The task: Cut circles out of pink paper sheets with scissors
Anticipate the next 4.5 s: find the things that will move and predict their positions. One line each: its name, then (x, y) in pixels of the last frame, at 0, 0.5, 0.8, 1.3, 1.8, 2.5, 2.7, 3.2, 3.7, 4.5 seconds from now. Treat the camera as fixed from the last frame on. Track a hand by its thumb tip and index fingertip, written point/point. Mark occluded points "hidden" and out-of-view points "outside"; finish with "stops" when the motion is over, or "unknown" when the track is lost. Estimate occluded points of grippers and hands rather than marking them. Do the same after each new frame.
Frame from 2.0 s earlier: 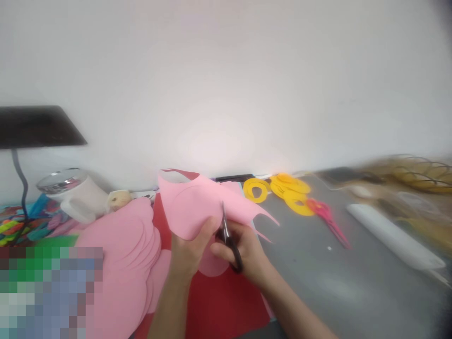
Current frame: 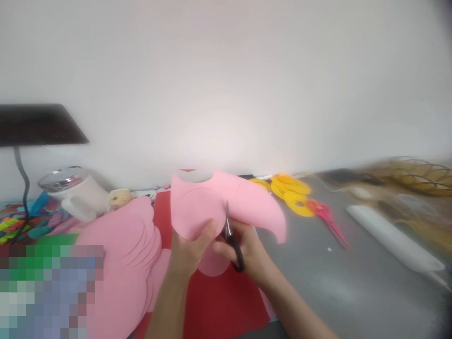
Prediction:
pink paper sheet: (219, 202) (219, 201) (218, 201) (218, 201) (218, 200) (225, 197) (226, 196) (225, 196) (226, 196) (252, 196)
left hand: (216, 221)/(202, 202) (214, 216)/(197, 196) (211, 219)/(196, 197) (210, 215)/(204, 210) (217, 215)/(207, 212) (220, 220)/(217, 218) (219, 220)/(215, 215) (216, 220)/(213, 213) (213, 220)/(202, 205) (216, 218)/(212, 209)

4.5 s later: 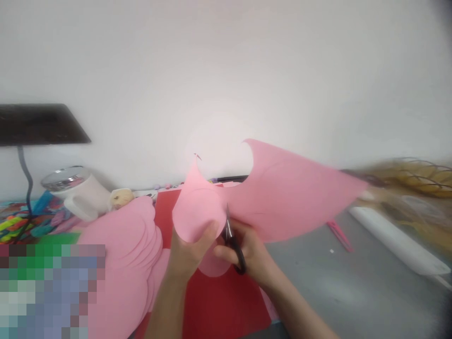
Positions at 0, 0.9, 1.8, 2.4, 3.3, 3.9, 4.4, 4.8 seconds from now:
pink paper sheet: (254, 196) (251, 196) (260, 203) (261, 207) (261, 211) (244, 214) stops
left hand: (218, 219)/(213, 209) (215, 219)/(210, 208) (216, 222)/(201, 205) (214, 219)/(206, 207) (209, 215)/(202, 214) (213, 215)/(201, 212) (214, 215)/(206, 214) (210, 215)/(204, 216)

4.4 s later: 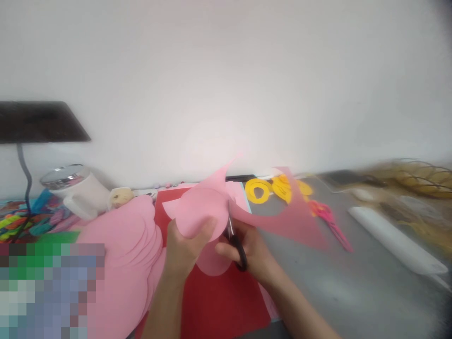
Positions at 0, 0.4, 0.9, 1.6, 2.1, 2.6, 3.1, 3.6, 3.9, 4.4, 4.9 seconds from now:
pink paper sheet: (244, 213) (243, 213) (244, 213) (237, 205) stops

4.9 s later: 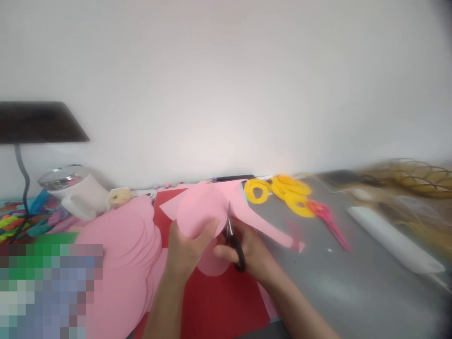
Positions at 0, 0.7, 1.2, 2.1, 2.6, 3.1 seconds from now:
left hand: (216, 217)/(208, 210) (218, 215)/(210, 212) (214, 216)/(207, 211) (212, 220)/(203, 216) (214, 214)/(206, 218) (217, 216)/(210, 226)
right hand: (208, 253)/(222, 239) (208, 250)/(225, 240) (209, 248)/(221, 239) (208, 248)/(220, 239) (206, 248)/(217, 239) (207, 248)/(229, 248)

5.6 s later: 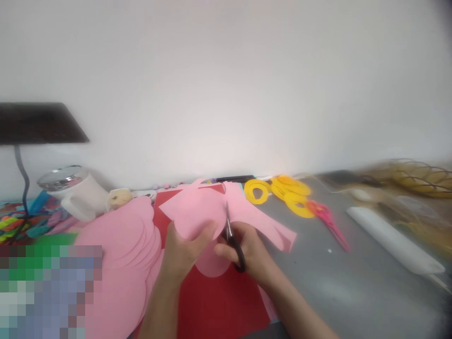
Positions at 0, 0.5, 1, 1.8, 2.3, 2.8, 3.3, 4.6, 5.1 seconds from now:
right hand: (206, 251)/(232, 246) (207, 249)/(228, 246) (208, 249)/(221, 244) (205, 252)/(231, 249) (205, 255)/(230, 250) (206, 251)/(228, 249) (205, 251)/(225, 247) (208, 247)/(225, 244) (206, 250)/(228, 244)

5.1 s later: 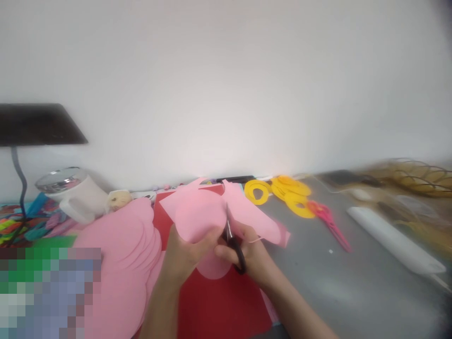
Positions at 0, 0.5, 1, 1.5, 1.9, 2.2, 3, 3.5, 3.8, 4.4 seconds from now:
pink paper sheet: (247, 214) (248, 214) (248, 214) (248, 213) (248, 214) (248, 214) (248, 213) (249, 213) (250, 213) (258, 219)
left hand: (224, 223)/(217, 218) (222, 224)/(217, 218) (218, 224)/(213, 219) (215, 223)/(209, 222) (219, 227)/(220, 221) (218, 227)/(219, 223) (214, 225)/(207, 231) (214, 224)/(211, 224) (215, 225)/(213, 222) (213, 225)/(210, 229)

